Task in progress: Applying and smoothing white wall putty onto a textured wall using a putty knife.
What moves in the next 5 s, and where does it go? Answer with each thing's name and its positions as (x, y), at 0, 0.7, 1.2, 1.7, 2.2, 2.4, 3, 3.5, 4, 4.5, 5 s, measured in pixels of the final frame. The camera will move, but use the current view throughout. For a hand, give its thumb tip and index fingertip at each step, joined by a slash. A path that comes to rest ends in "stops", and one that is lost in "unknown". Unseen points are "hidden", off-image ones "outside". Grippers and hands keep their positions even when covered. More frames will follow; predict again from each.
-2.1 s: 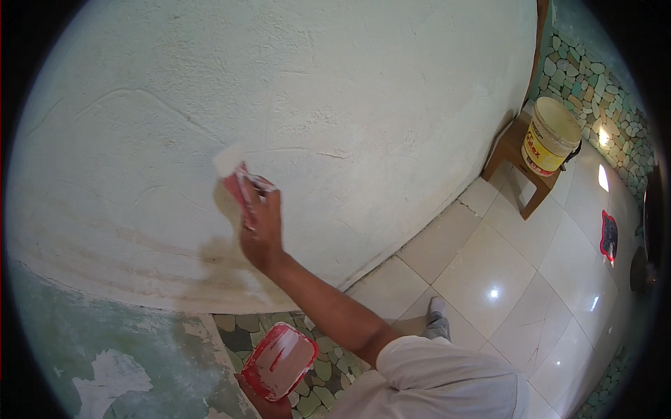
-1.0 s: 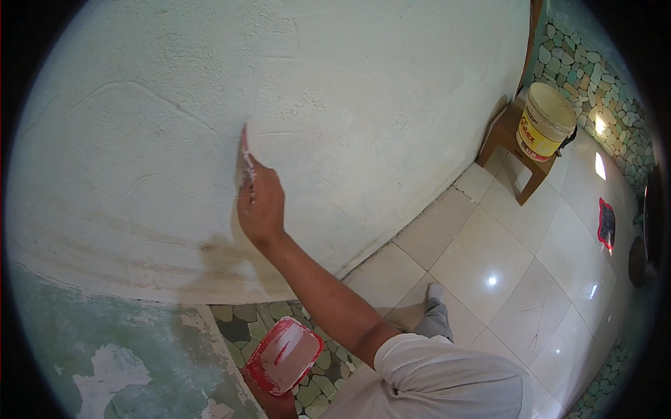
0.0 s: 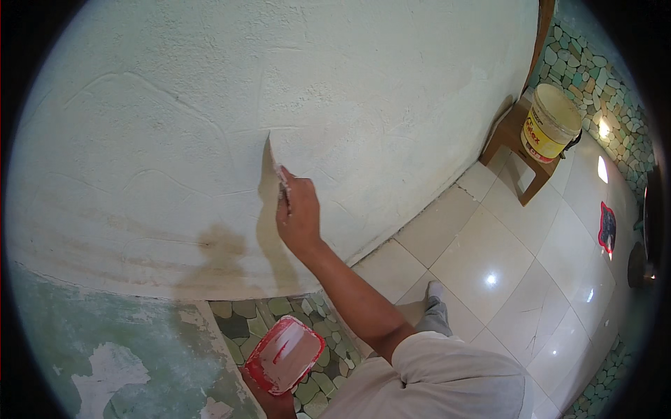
red putty knife: (277, 162) (331, 155) (322, 184) (336, 151) (290, 150) (291, 149) (314, 139) (240, 155) (281, 150) (335, 148) (394, 158)
red plastic putty tub: (284, 355) (284, 353) (290, 354) (291, 355) (285, 359) (280, 363) (277, 367) (274, 366) (272, 365) stops
left hand: (239, 368)/(258, 351) (237, 367)/(256, 350) (241, 369)/(261, 350) (242, 371)/(263, 352) (238, 376)/(255, 356) (233, 379)/(250, 360) (231, 386)/(247, 367) (226, 385)/(244, 364) (226, 382)/(242, 362) stops
right hand: (287, 194)/(286, 165) (343, 189)/(340, 160) (330, 212)/(322, 187) (338, 177)/(336, 156) (289, 175)/(288, 154) (298, 178)/(301, 148) (306, 172)/(310, 139) (256, 195)/(243, 158) (298, 164)/(292, 155) (345, 165)/(344, 151) (400, 172)/(406, 160)

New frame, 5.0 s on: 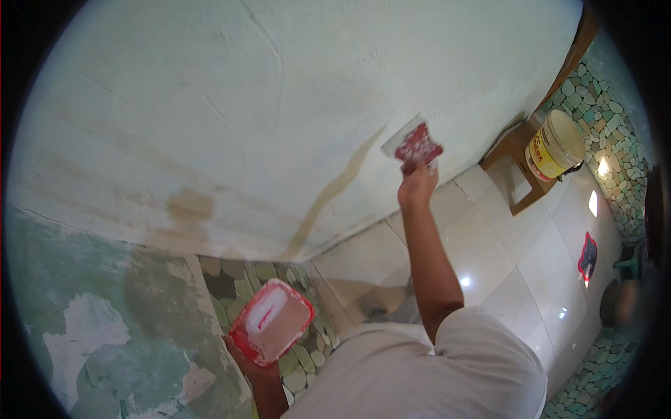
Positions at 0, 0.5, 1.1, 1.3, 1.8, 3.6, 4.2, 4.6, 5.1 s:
red putty knife: (413, 144) (416, 174) (384, 259) (385, 261) (388, 265) (402, 265) (452, 155) (502, 76) outside
red plastic putty tub: (272, 322) (322, 279) (361, 258) (365, 255) (369, 259) (382, 259) (367, 233) (358, 245) (338, 259)
left hand: (223, 338)/(240, 318) (259, 292)/(280, 274) (340, 266)/(327, 250) (355, 260)/(335, 245) (361, 254)/(345, 243) (359, 241)/(358, 242) (315, 228)/(328, 226) (301, 242)/(324, 232) (280, 267)/(304, 249)
right hand: (416, 157)/(423, 148) (458, 195)/(445, 169) (424, 252)/(413, 247) (421, 258)/(410, 251) (409, 263)/(387, 257) (422, 251)/(406, 244) (474, 162)/(455, 141) (518, 100)/(515, 88) (487, 10)/(489, 0)

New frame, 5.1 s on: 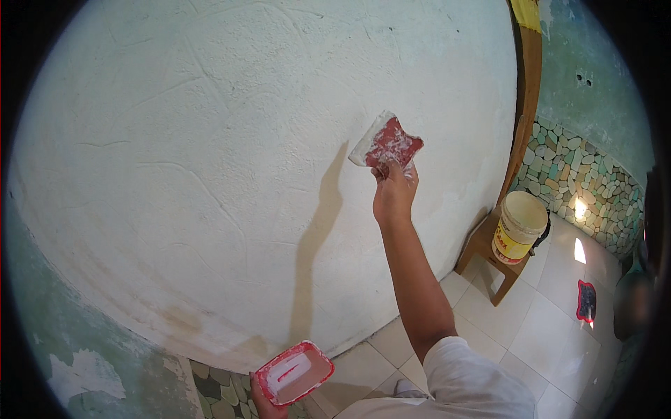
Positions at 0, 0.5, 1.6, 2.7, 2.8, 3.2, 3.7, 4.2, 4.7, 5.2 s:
red putty knife: (387, 144) (389, 140) (219, 129) (295, 96) (301, 120) (284, 83) (285, 74) (278, 99) (295, 88) (334, 93)
red plastic putty tub: (294, 373) (284, 377) (250, 392) (318, 370) (318, 371) (321, 371) (321, 377) (320, 379) (321, 374) (320, 371)
left hand: (248, 375)/(268, 365) (241, 384)/(261, 371) (215, 393)/(227, 384) (272, 385)/(291, 368) (273, 386)/(291, 369) (277, 386)/(295, 369) (272, 393)/(290, 376) (272, 395)/(289, 378) (272, 389)/(291, 373) (272, 387)/(292, 369)
right hand: (387, 160)/(390, 147) (393, 156)/(397, 146) (228, 167)/(224, 129) (316, 87)/(304, 84) (318, 107)/(309, 105) (295, 69)/(289, 69) (296, 64)/(287, 59) (289, 87)/(282, 83) (304, 72)/(293, 69) (345, 82)/(334, 77)

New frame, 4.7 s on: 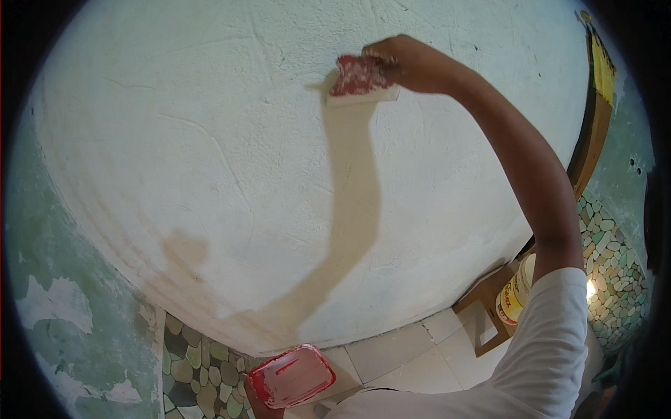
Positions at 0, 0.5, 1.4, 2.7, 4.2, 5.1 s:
red putty knife: (363, 80) (403, 98) (395, 29) (398, 121) (532, 329) (517, 325)
red plastic putty tub: (291, 376) (292, 374) (297, 373) (298, 367) (339, 402) (474, 336)
left hand: (239, 375)/(263, 365) (240, 373)/(265, 363) (245, 372)/(270, 361) (264, 375)/(271, 359) (313, 414)/(317, 399) (459, 346)/(445, 336)
right hand: (378, 65)/(367, 58) (419, 90)/(408, 81) (417, 25)/(407, 21) (422, 119)/(411, 118) (538, 345)/(538, 333) (532, 321)/(527, 315)

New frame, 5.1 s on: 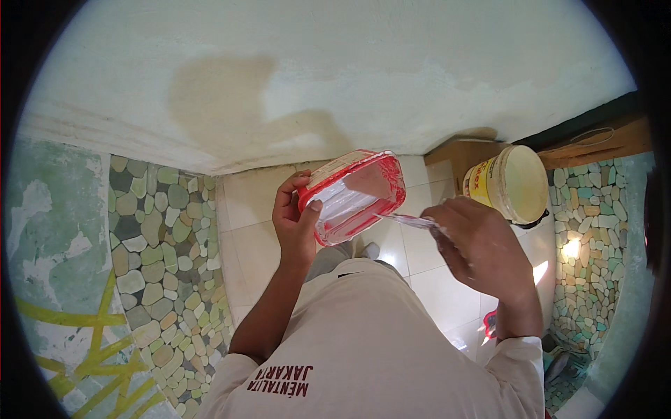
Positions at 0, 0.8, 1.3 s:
red putty knife: (409, 220) (339, 163) (337, 165)
red plastic putty tub: (351, 197) (343, 161) hidden
left hand: (317, 200)/(304, 178) (323, 149)/(307, 131) unknown
right hand: (444, 234)/(434, 216) (378, 172)/(363, 161) (370, 172)/(357, 161)

